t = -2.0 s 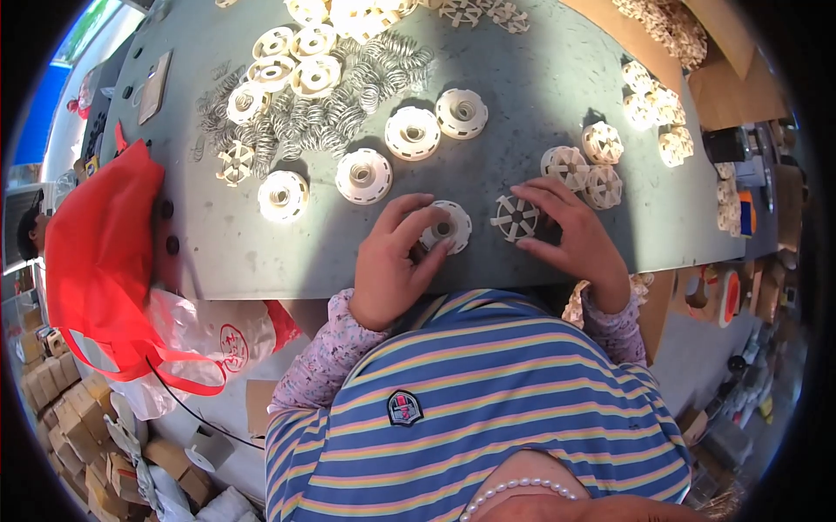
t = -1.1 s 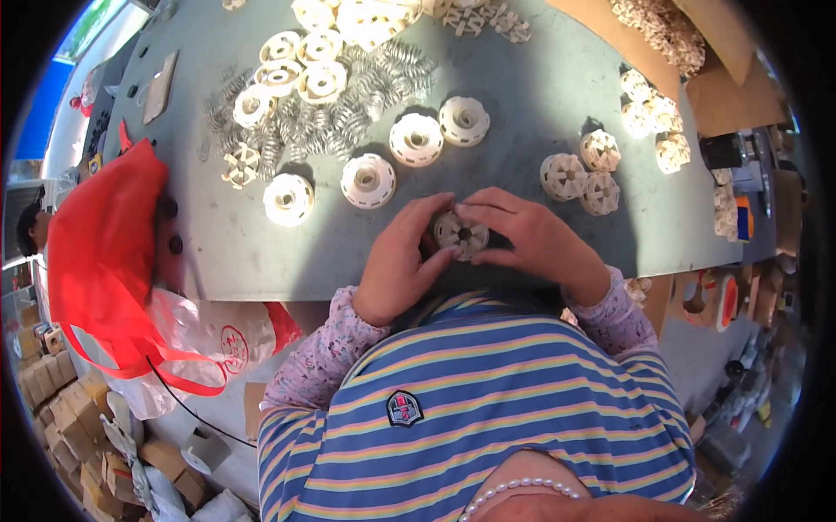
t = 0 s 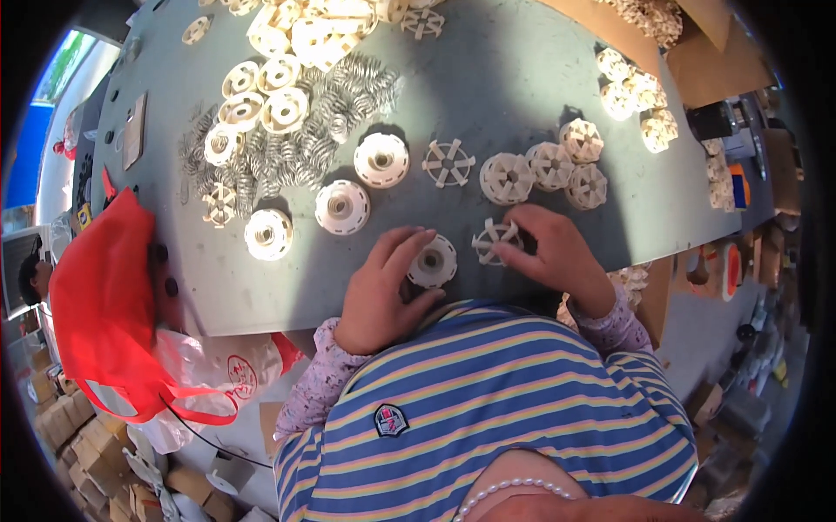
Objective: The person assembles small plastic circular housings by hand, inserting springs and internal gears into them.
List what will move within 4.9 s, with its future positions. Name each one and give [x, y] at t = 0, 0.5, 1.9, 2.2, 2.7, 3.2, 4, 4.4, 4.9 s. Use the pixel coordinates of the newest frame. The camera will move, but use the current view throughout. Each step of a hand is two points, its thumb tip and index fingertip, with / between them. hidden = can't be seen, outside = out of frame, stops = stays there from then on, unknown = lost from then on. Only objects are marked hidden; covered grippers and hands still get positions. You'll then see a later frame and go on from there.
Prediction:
white round housing with spring: [507, 179] [507, 179] [507, 179] [507, 179] [507, 179] [507, 179] [507, 179] [520, 139] hidden
white spoked gear insert: [507, 177] [507, 177] [507, 177] [507, 177] [507, 177] [507, 177] [507, 177] [520, 137] hidden
white round housing with spring: [431, 260] [431, 264] hidden [530, 199] [530, 199] [530, 199] [530, 199] hidden hidden
white spoked gear insert: [496, 243] [498, 238] hidden [530, 198] [530, 198] [530, 198] [530, 198] hidden hidden
white round housing with spring: [381, 159] [381, 159] [394, 165] [414, 249] [417, 262] [427, 259] [430, 263] [483, 193] hidden
white spoked gear insert: [448, 163] [448, 163] [415, 128] [404, 119] [408, 142] [505, 259] [430, 262] [484, 192] hidden
assembled white housing: [549, 166] [549, 166] [549, 166] [549, 166] [549, 166] [549, 166] [549, 166] [563, 149] hidden
left hand: [433, 297]/[434, 235] [426, 285]/[428, 249] [395, 193]/[382, 142] [414, 275]/[409, 224] [420, 290]/[410, 243] [425, 293]/[418, 239] [418, 280]/[408, 239] [394, 255]/[392, 229] [368, 236]/[328, 194]
right hand: [498, 249]/[507, 223] [507, 266]/[499, 212] [453, 179]/[444, 155] [476, 249]/[459, 228] [419, 156]/[417, 141] [508, 257]/[510, 230] [446, 286]/[433, 238] [496, 216]/[491, 167] [429, 53]/[433, 24]

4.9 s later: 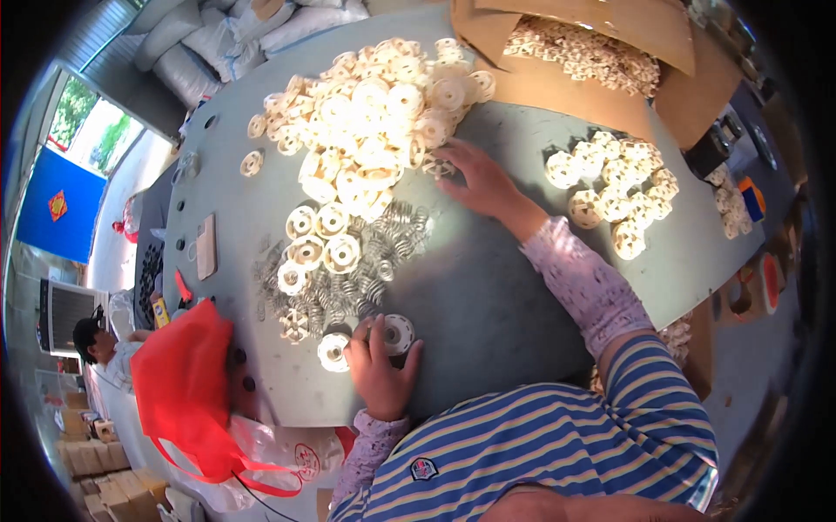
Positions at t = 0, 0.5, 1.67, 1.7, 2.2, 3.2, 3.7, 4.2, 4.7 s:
white round housing with spring: [395, 335] [448, 348] [453, 346] [453, 346] [529, 244] [549, 206] stops
white spoked gear insert: [439, 163] [493, 286] [450, 345] [451, 345] [529, 243] [551, 204] stops
white round housing: hidden hidden hidden hidden hidden hidden [477, 254] [470, 255] [450, 257]
white round housing: hidden hidden hidden hidden hidden hidden [489, 272] [486, 276] [502, 245]
white round housing: hidden hidden hidden hidden hidden hidden [483, 310] [493, 295] [493, 295]
left hand: [417, 346]/[381, 316] [461, 372]/[441, 330] [449, 367]/[431, 330] [448, 366]/[431, 329] [435, 365]/[416, 328] [439, 339]/[405, 305] [432, 310]/[416, 272] [480, 360]/[484, 329] [450, 351]/[449, 337]
right hand: [449, 184]/[447, 156] [510, 303]/[500, 281] [463, 365]/[449, 330] [463, 365]/[448, 330] [521, 267]/[526, 225] [450, 178]/[445, 171] [485, 286]/[490, 243] [501, 310]/[490, 278] [488, 261]/[487, 234]

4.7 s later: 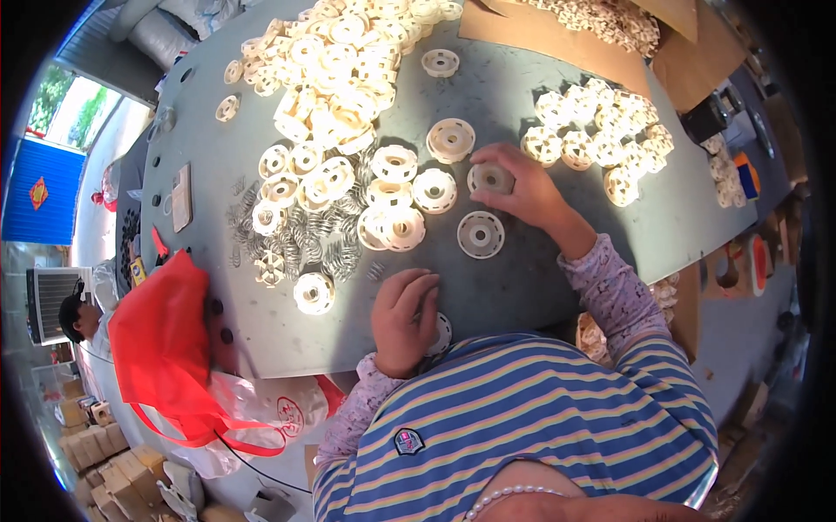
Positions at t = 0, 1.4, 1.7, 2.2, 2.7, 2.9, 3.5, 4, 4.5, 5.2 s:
white round housing: [440, 63] [440, 63] [435, 61] [439, 109] stops
white round housing: [451, 140] [451, 121] [450, 149] stops
white round housing: [490, 181] [505, 192] stops
white round housing: [438, 334] [493, 268] stops
white round housing: [395, 164] [395, 164] [395, 164] [395, 164] [395, 164] [401, 170] [421, 180] [431, 129] [431, 154] [430, 191]
white round housing: [389, 194] [389, 194] [389, 194] [389, 194] [389, 194] [389, 194] [389, 194] [403, 132] [394, 137] [394, 137]
left hand: [434, 293]/[433, 277] [472, 280]/[472, 260] [475, 280]/[474, 263] [477, 278]/[478, 263] [480, 277]/[482, 260] [481, 277]/[481, 258] [478, 269]/[480, 261] [479, 275]/[481, 260] [470, 259]/[461, 235] [450, 277]/[433, 230]
right hand: [474, 198]/[473, 170] [445, 131]/[433, 116] [454, 97]/[446, 81] [431, 104]/[434, 89] [416, 162]/[394, 114] [400, 196]/[391, 146] [413, 210]/[410, 170] [428, 159]/[415, 116] [547, 193]/[542, 159] [544, 290]/[544, 256]

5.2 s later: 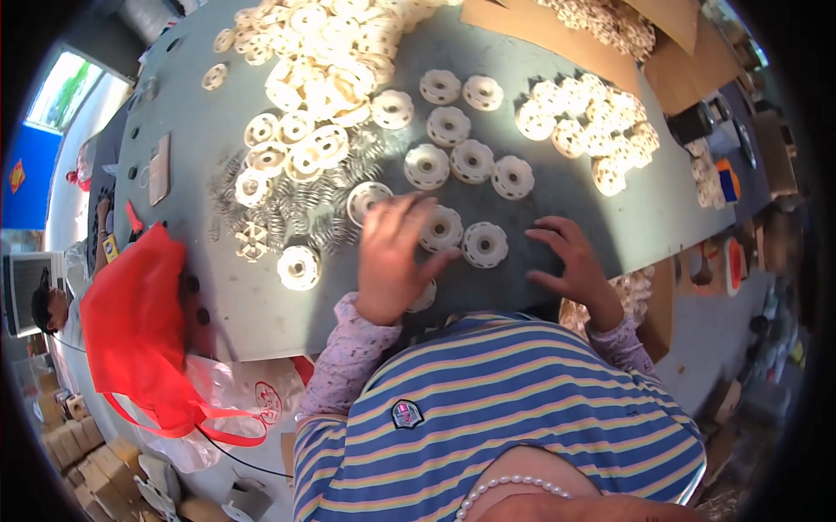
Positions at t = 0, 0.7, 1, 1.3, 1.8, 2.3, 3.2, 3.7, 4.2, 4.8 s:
white round housing: [370, 204] [370, 204] [370, 208] [376, 283] stops
metal coil spring: hidden [525, 255] [484, 245] stops
metal coil spring: hidden hidden hidden hidden [369, 172] [403, 182] [408, 200] [415, 205] [423, 163] [421, 162]
tangled bunch of metal springs: hidden hidden hidden hidden hidden hidden [402, 211] [407, 211] [407, 212] [399, 229]
left hand: [443, 253]/[430, 203] [406, 285]/[384, 240] [372, 239]/[371, 218] [353, 293]/[359, 285] [369, 262]/[357, 247] [414, 212]/[401, 180] [413, 227]/[402, 191] [398, 212]/[410, 223] [406, 221]/[405, 212] [403, 243]/[416, 216]
right hand: [533, 271]/[534, 237] [527, 268]/[522, 246] [500, 245]/[489, 235] [490, 251]/[487, 245] [380, 179]/[368, 168] [421, 196]/[410, 172] [428, 209]/[422, 193] [436, 219]/[429, 214] [442, 162]/[434, 156] [459, 134]/[447, 123]

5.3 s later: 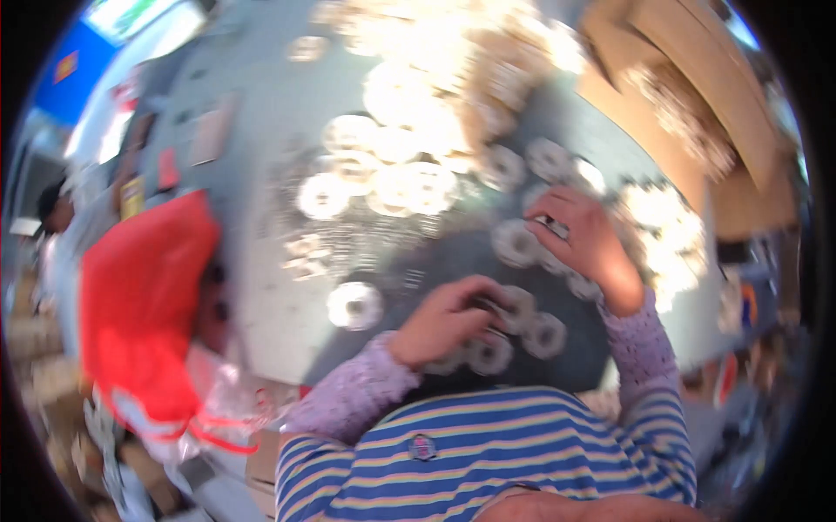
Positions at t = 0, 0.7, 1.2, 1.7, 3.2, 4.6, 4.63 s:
tangled bunch of metal springs: [496, 281] [513, 255] [512, 338] [497, 364] [467, 345] [483, 389] [487, 388]
left hand: [487, 320]/[508, 298] [498, 251]/[518, 259] [504, 348]/[513, 327] [480, 365]/[496, 347] [453, 343]/[453, 330] [480, 372]/[488, 391] [481, 372]/[490, 390]
right hand: [534, 230]/[535, 216] [513, 254]/[510, 221] [517, 354]/[521, 325] [516, 384]/[515, 360] [485, 363]/[488, 353] [588, 295]/[596, 278] [591, 290]/[598, 274]

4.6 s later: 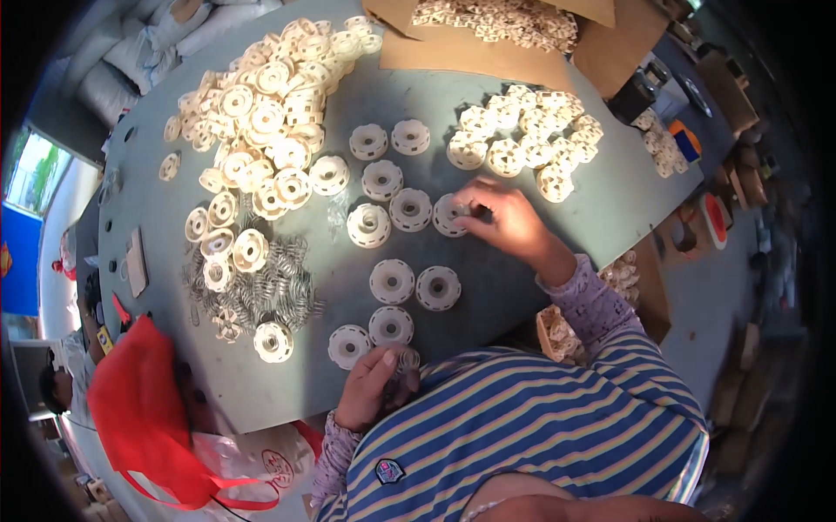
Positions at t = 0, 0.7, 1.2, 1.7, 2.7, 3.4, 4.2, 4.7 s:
tangled bunch of metal springs: [405, 361] [393, 358] [388, 362] [349, 369] [273, 368] [336, 349] hidden hidden
left hand: [387, 350]/[413, 362] [385, 347]/[408, 338] [392, 374]/[388, 325] [346, 370]/[356, 340] [286, 351]/[258, 342] [298, 358]/[335, 313] [343, 332]/[363, 294] [312, 369]/[314, 350]
right hand: [460, 224]/[457, 206] [415, 334]/[393, 318] [408, 371]/[383, 359] [394, 361]/[375, 342] [368, 351]/[362, 338] [355, 359]/[329, 342] [383, 339]/[358, 320] [433, 313]/[422, 299]

